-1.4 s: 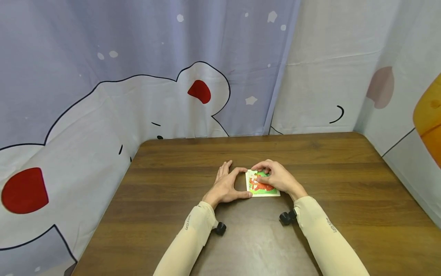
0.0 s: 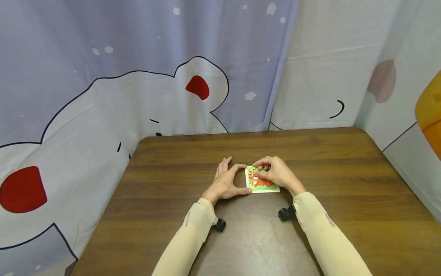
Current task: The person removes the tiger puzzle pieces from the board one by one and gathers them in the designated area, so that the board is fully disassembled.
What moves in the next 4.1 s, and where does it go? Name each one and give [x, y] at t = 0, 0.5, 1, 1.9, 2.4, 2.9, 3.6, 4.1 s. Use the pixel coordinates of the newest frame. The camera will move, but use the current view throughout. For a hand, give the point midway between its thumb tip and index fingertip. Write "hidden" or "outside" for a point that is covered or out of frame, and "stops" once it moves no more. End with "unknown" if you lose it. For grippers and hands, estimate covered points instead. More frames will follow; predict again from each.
green and orange corner puzzle piece: [254, 169] [258, 164] [291, 151] [332, 157] [329, 166] stops
right hand: [252, 170] [257, 163] [289, 152] [331, 159] [329, 166] [326, 168] [326, 166] [335, 146]

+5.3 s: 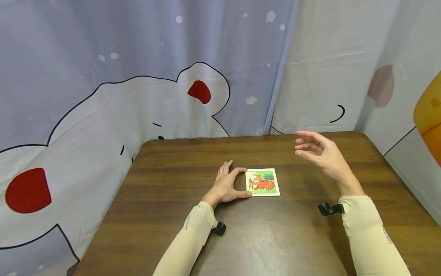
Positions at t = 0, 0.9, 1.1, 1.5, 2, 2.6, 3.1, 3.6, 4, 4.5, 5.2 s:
right hand: [293, 143] [262, 164] [258, 168] [255, 174] [253, 179] [252, 182] [251, 183] [252, 182] [252, 182] stops

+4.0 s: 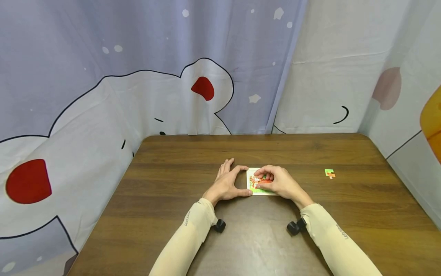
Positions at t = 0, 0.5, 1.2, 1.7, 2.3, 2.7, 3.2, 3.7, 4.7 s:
orange and white edge puzzle piece: [255, 180] [255, 180] [256, 179] [267, 164] [301, 155] [329, 153] [337, 167] [335, 180] [334, 184]
right hand: [253, 180] [253, 179] [254, 178] [266, 165] [300, 156] [328, 156] [335, 169] [334, 180] [331, 183]

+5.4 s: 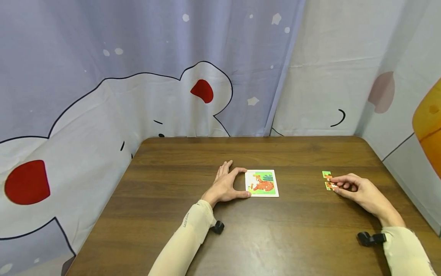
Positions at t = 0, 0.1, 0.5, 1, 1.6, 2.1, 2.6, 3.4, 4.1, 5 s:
right hand: [328, 184] [329, 184] [332, 182] [336, 176] [318, 156] [283, 155] [265, 164] [256, 180] [252, 185] [251, 188]

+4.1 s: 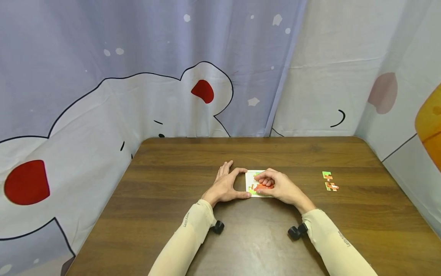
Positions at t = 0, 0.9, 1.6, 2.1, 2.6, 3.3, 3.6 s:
light green corner puzzle piece: [254, 191] [254, 191] [254, 190] [254, 190] [254, 189] [258, 178] [269, 170]
right hand: [253, 185] [251, 188] [251, 189] [252, 188] [251, 189] [258, 177] [268, 170]

